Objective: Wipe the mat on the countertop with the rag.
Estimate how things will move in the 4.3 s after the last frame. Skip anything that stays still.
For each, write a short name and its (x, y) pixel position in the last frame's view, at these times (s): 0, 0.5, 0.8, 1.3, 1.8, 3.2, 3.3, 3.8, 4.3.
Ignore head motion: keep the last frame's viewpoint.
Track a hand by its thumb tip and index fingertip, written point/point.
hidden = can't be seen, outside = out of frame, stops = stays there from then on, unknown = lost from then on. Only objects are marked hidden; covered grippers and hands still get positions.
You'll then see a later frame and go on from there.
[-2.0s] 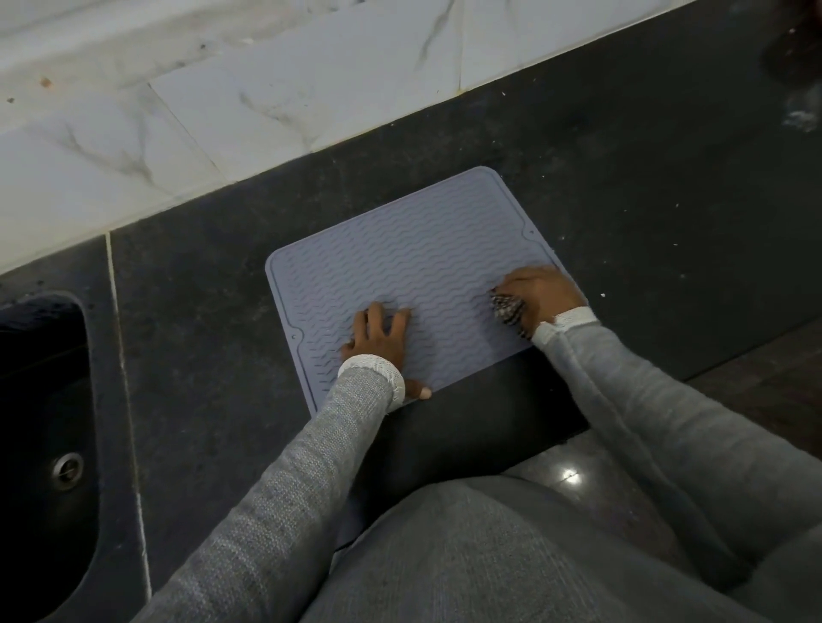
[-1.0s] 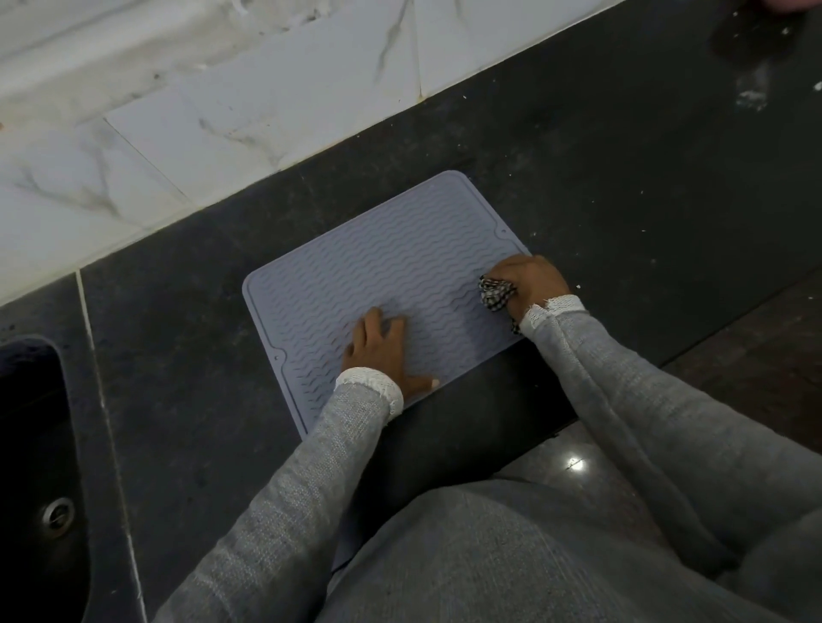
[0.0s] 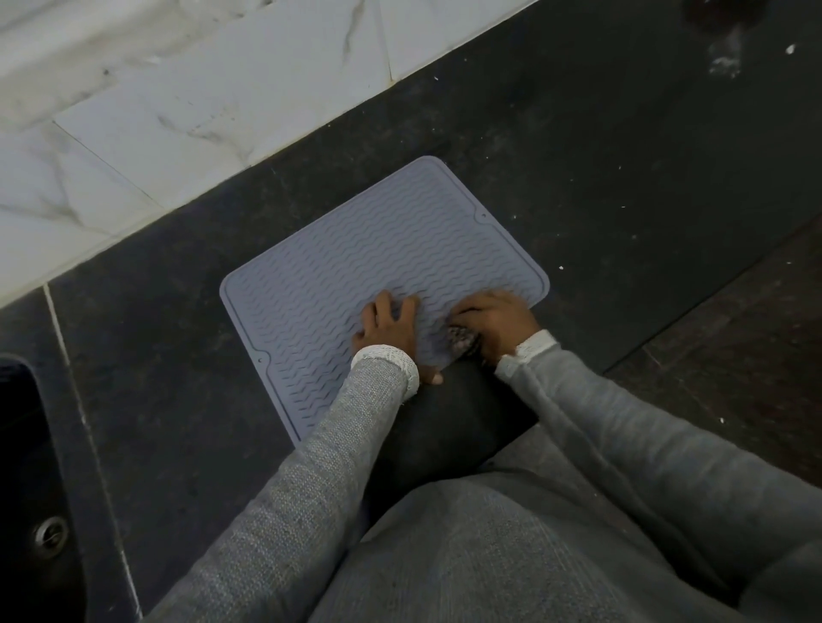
black-and-white checkered rag: (462, 339) (439, 337) (513, 279) (485, 292) (471, 293) (433, 171) (425, 171) (460, 211) (454, 209)
left hand: (438, 379)/(415, 300) (440, 380)/(415, 301) (437, 380)/(414, 299) (438, 380)/(416, 299) (438, 380)/(414, 300) (443, 262)/(414, 176) stops
right hand: (467, 342)/(458, 321) (434, 341)/(425, 315) (515, 278)/(504, 267) (485, 289)/(474, 277) (468, 284)/(462, 275) (428, 171)/(433, 168) (421, 170)/(425, 165) (470, 209)/(457, 196) (462, 203)/(454, 191)

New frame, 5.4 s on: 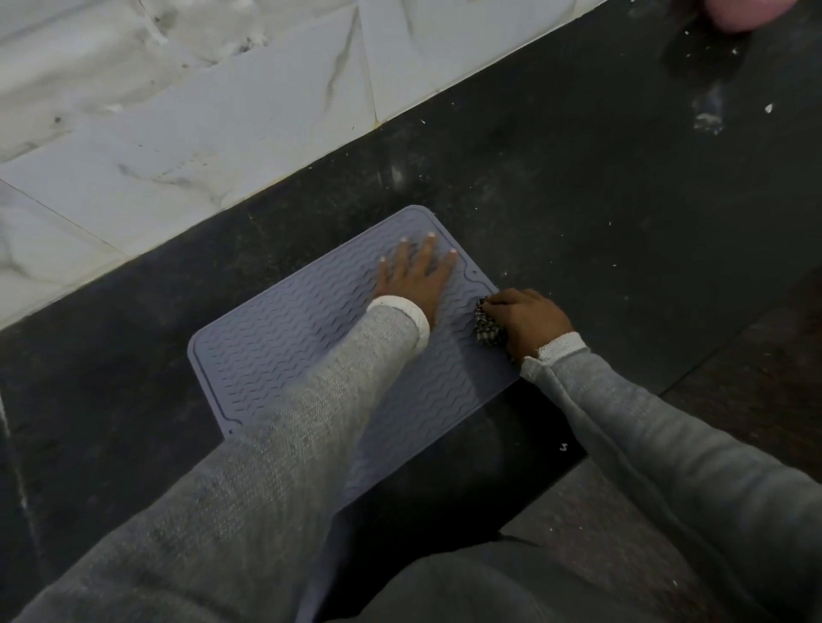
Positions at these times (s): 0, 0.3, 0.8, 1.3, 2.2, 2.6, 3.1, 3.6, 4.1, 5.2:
black-and-white checkered rag: (488, 325) (470, 306) (522, 364) (524, 362) (270, 385) (201, 361) (207, 366) (233, 418) (276, 489) (303, 528)
left hand: (440, 320)/(450, 247) (463, 368)/(456, 284) (461, 366)/(456, 281) (446, 362)/(425, 293) (202, 425)/(166, 380) (202, 401)/(150, 332) (203, 400)/(149, 325) (200, 389)/(165, 324) (217, 390)/(180, 329) (259, 454)/(223, 380)
right hand: (500, 328)/(482, 304) (478, 307)/(465, 288) (534, 371)/(515, 339) (537, 372)/(517, 341) (286, 395)/(253, 364) (193, 362)/(199, 349) (212, 362)/(201, 346) (229, 413)/(218, 397) (282, 507)/(259, 476) (320, 511)/(285, 516)

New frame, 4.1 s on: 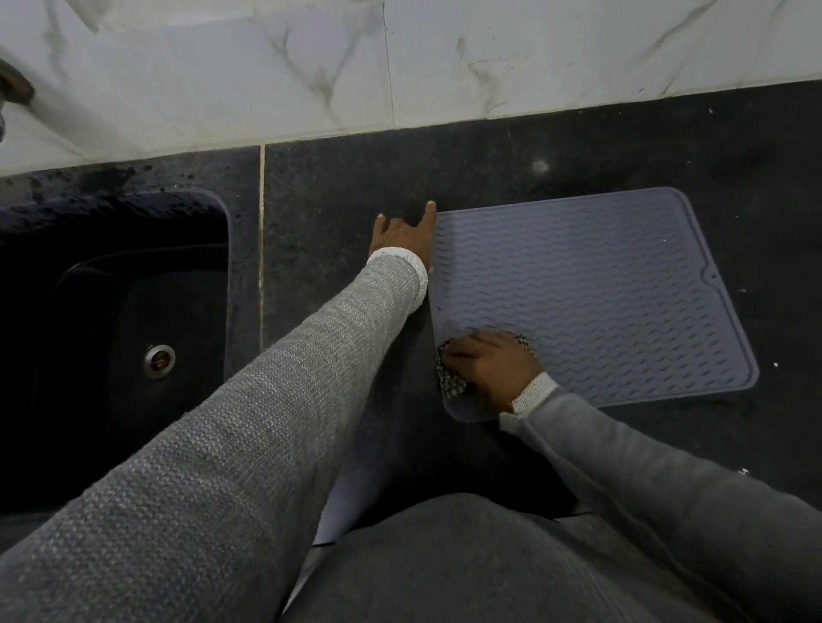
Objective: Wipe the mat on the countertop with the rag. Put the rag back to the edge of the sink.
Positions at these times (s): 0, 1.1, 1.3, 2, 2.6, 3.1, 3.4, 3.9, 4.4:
black-and-white checkered rag: (456, 372) (481, 416) (477, 427) (554, 432) (536, 362) (436, 354) (394, 374) (297, 372) (111, 363)
left hand: (433, 270)/(427, 204) (455, 337)/(454, 262) (458, 366)/(457, 286) (454, 367)/(454, 287) (453, 364)/(445, 300) (411, 380)/(378, 317) (375, 390)/(327, 332) (293, 410)/(227, 365) (129, 398)/(75, 359)
right hand: (458, 388)/(443, 355) (498, 407)/(470, 395) (488, 420)/(461, 410) (564, 432)/(534, 417) (535, 354)/(516, 336) (417, 355)/(416, 322) (375, 374)/(365, 327) (293, 351)/(290, 347) (134, 348)/(110, 377)

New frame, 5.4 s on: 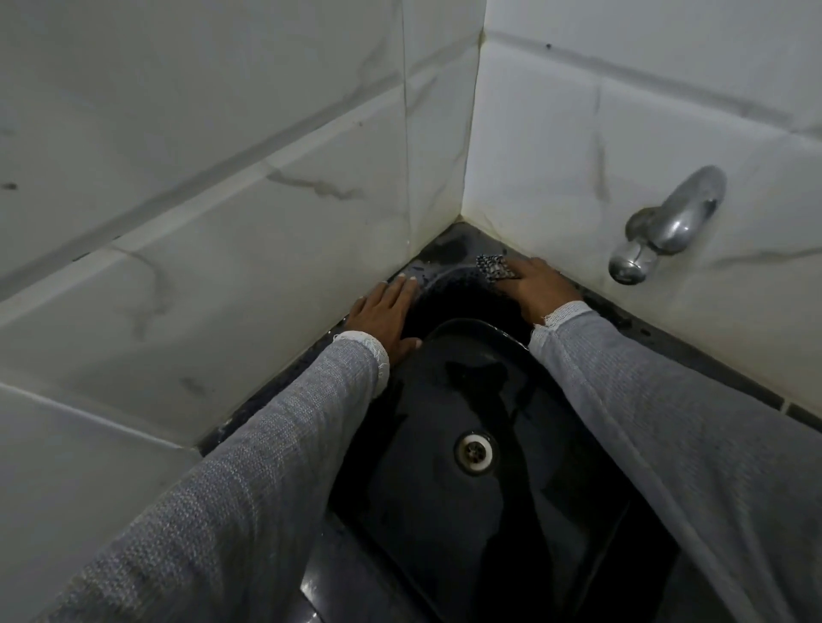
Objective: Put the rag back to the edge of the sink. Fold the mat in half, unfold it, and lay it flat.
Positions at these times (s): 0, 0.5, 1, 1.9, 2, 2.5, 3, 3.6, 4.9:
black-and-white checkered rag: (496, 267) (456, 227) (453, 243) stops
left hand: (419, 339)/(410, 273) (429, 306)/(425, 244) (427, 319)/(423, 260) (479, 383)/(473, 311) (507, 403)/(498, 327) outside/(788, 523) outside outside outside
right hand: (508, 295)/(491, 278) (469, 267)/(451, 249) (458, 293)/(452, 280) (533, 361)/(526, 326) (558, 377)/(558, 337) outside outside outside outside

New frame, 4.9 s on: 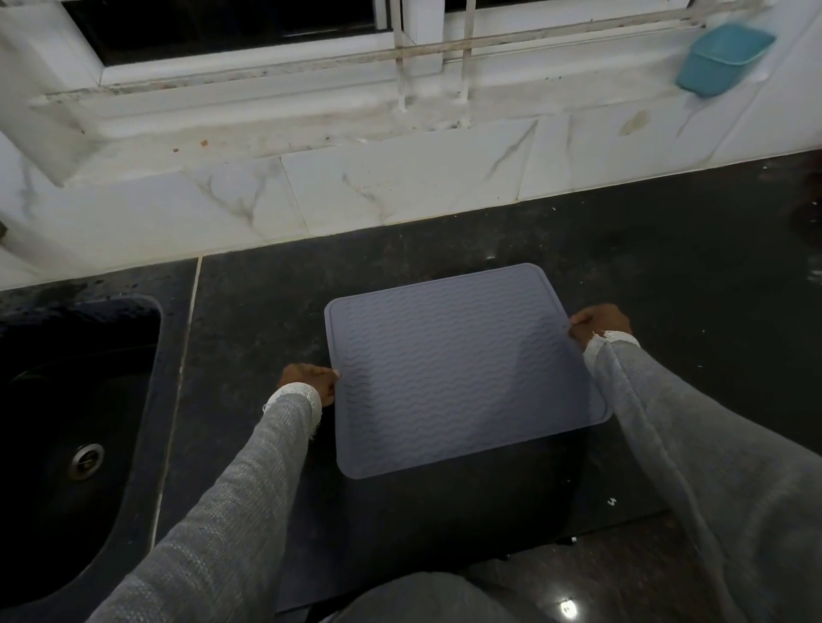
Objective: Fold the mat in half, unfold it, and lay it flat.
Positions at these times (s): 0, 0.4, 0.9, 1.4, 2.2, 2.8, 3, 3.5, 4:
grey silicone drying mat: (459, 367) (457, 368) (447, 367) (432, 361) (431, 364) (415, 353) (375, 355) (237, 336) (247, 369)
left hand: (340, 374)/(339, 379) (341, 363)/(342, 364) (373, 333)/(374, 333) (411, 319)/(411, 321) (409, 322)/(414, 325) (349, 290)/(362, 244) (300, 296)/(317, 263) (160, 310)/(164, 302) (169, 357)/(187, 347)
right hand: (573, 334)/(567, 327) (565, 327)/(560, 322) (507, 309)/(507, 305) (417, 323)/(419, 316) (412, 334)/(410, 325) (409, 306)/(392, 300) (346, 306)/(330, 301) (222, 296)/(206, 289) (238, 342)/(223, 330)

